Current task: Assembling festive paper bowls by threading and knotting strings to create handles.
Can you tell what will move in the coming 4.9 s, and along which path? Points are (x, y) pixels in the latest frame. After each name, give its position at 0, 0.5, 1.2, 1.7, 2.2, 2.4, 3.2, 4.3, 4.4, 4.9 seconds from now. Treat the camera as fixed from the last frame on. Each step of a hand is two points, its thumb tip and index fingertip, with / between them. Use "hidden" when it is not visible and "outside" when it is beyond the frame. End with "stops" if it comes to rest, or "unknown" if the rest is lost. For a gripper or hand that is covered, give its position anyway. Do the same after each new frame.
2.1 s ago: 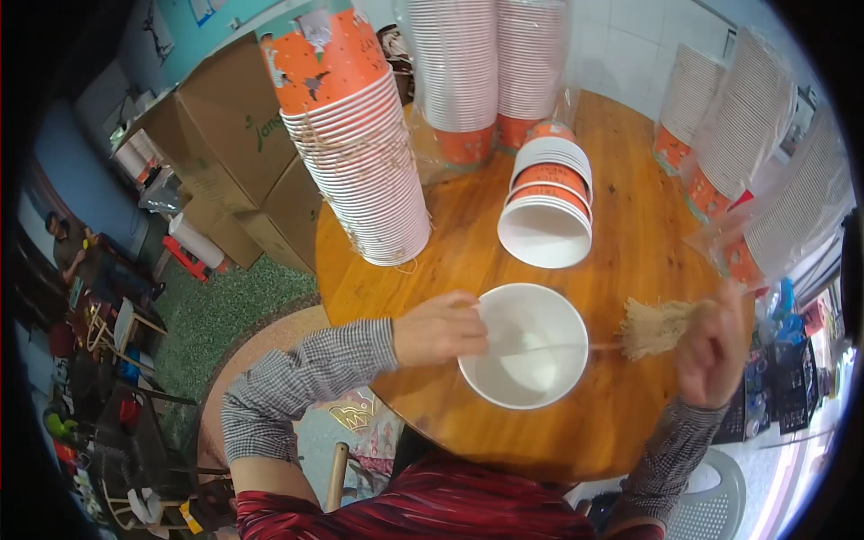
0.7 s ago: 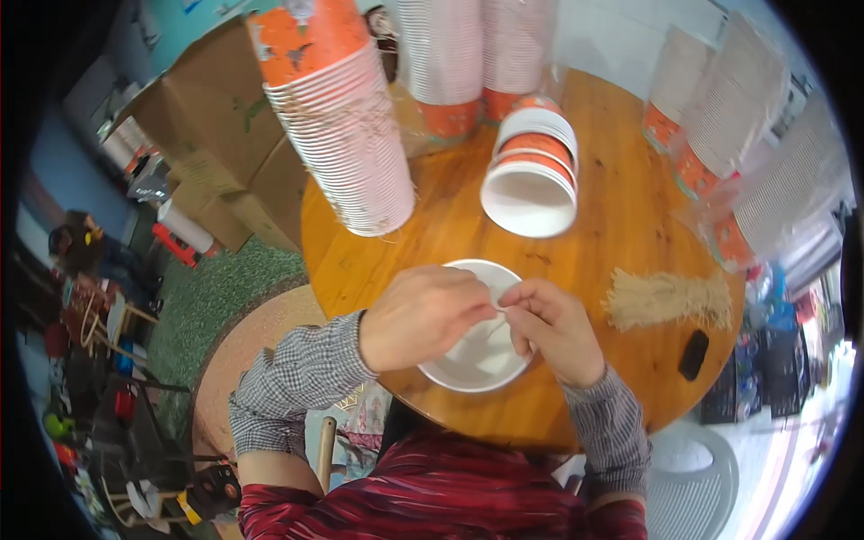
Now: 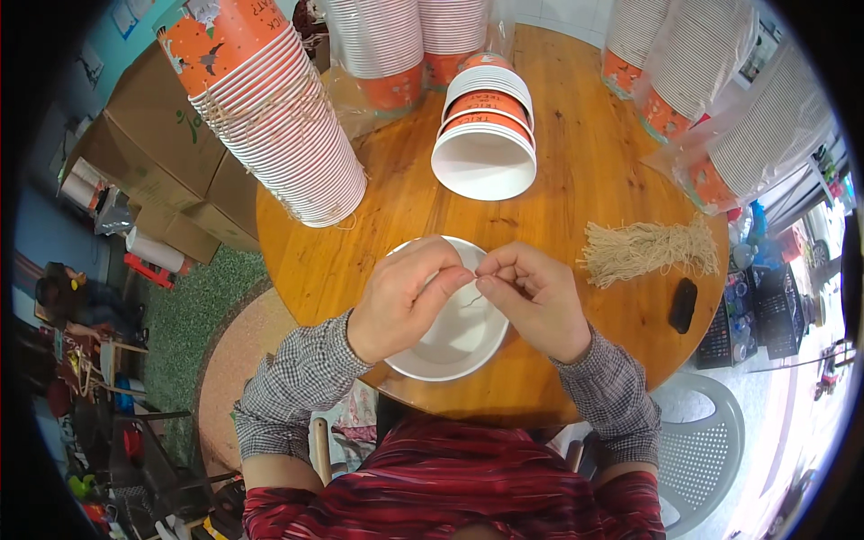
orange paper bowl with white interior: (443, 310) (429, 285) (452, 276) (455, 278) (461, 279) (456, 275) (429, 242) (437, 244) (438, 245) (442, 269)
piece of jute string: (475, 279) (574, 227) (463, 280) (459, 281) (477, 281) (476, 282) (461, 283) (480, 288) (481, 288) (524, 258)
left hand: (467, 275)/(459, 275) (467, 360)/(471, 338) (414, 280)/(424, 253) (427, 291)/(433, 261) (456, 300)/(460, 268) (464, 298)/(468, 271) (445, 302)/(449, 296) (443, 280)/(453, 273) (452, 290)/(462, 286) (450, 325)/(452, 325)
right hand: (483, 282)/(486, 278) (675, 180)/(668, 175) (462, 290)/(467, 281) (468, 291)/(473, 282) (495, 289)/(499, 281) (487, 286)/(491, 277) (480, 280)/(482, 271) (492, 298)/(491, 287) (492, 303)/(490, 288) (532, 265)/(530, 245)

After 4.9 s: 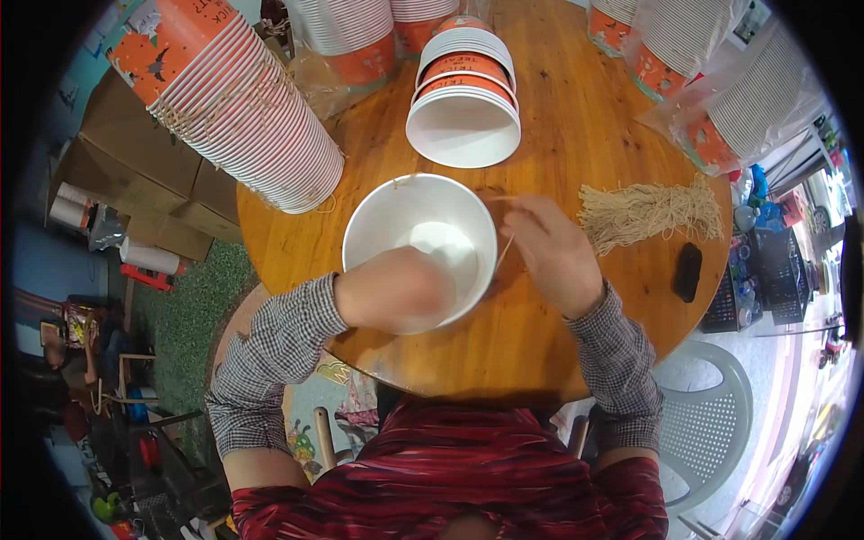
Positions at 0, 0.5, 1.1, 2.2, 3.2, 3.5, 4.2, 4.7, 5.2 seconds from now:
piece of jute string: (510, 232) (464, 229) (451, 259) (430, 254) (447, 233) (440, 234) (434, 239) (439, 248) (446, 244)
left hand: (435, 308)/(438, 308) (422, 262)/(428, 246) (440, 289)/(443, 280) (431, 290)/(434, 283) (415, 286)/(411, 273) (416, 287)/(417, 277) (408, 295)/(419, 292) (413, 300)/(420, 289) (406, 326)/(407, 316)
right hand: (520, 240)/(515, 218) (432, 274)/(443, 261) (451, 270)/(455, 267) (479, 257)/(486, 254) (444, 289)/(438, 284) (438, 296)/(435, 286) (430, 296)/(424, 279) (436, 299)/(435, 286) (451, 285)/(450, 274)

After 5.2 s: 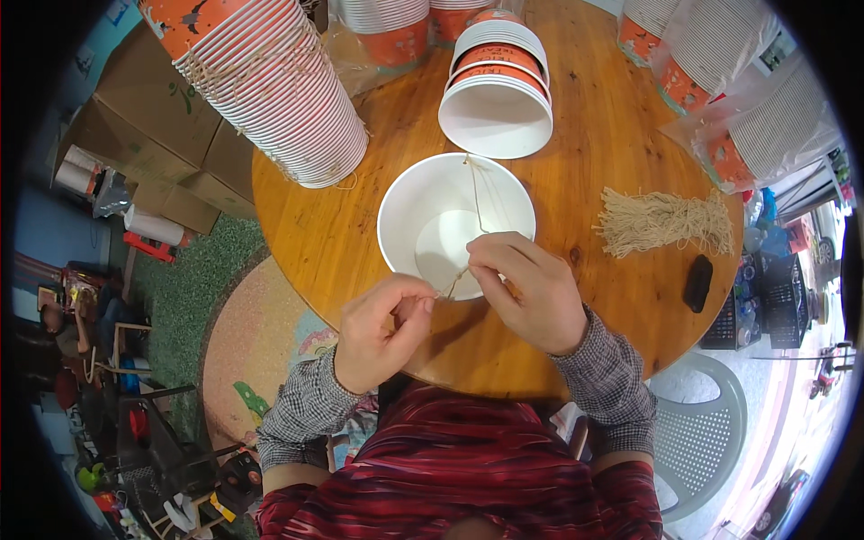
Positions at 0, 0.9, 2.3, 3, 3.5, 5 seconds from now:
orange paper bowl with white interior: (456, 225) (462, 237) (472, 236) (474, 236) (474, 241) (471, 245)
piece of jute string: (479, 227) (478, 225) (559, 216) (501, 171) (491, 158) (499, 176)
left hand: (430, 308)/(432, 298) (465, 302)/(462, 300) (471, 314)/(474, 305) (474, 170)/(479, 148) (485, 173)/(489, 155) (491, 160)/(484, 171)
right hand: (482, 269)/(482, 258) (476, 265)/(476, 229) (569, 187)/(566, 183) (533, 183)/(538, 169) (500, 157)/(500, 158) (521, 187)/(515, 186)

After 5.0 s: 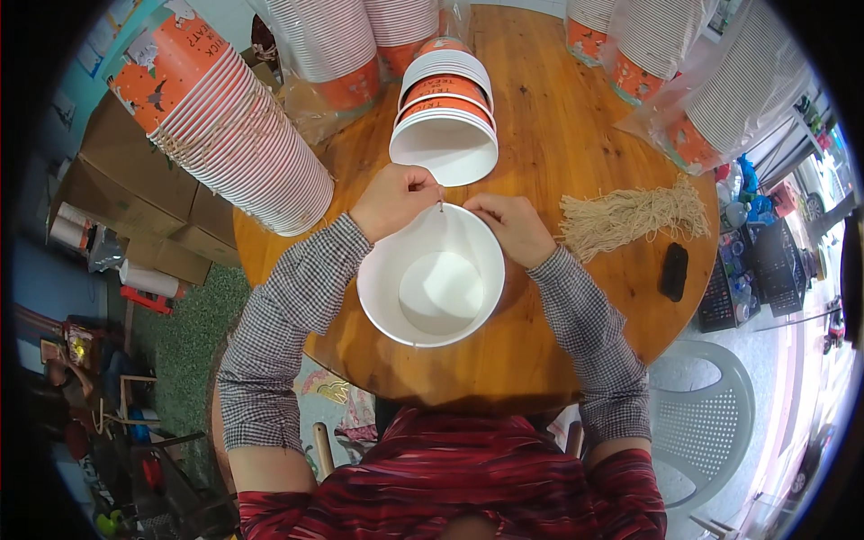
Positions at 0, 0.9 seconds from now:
right hand: (472, 212)/(468, 212) (465, 191)/(468, 188)

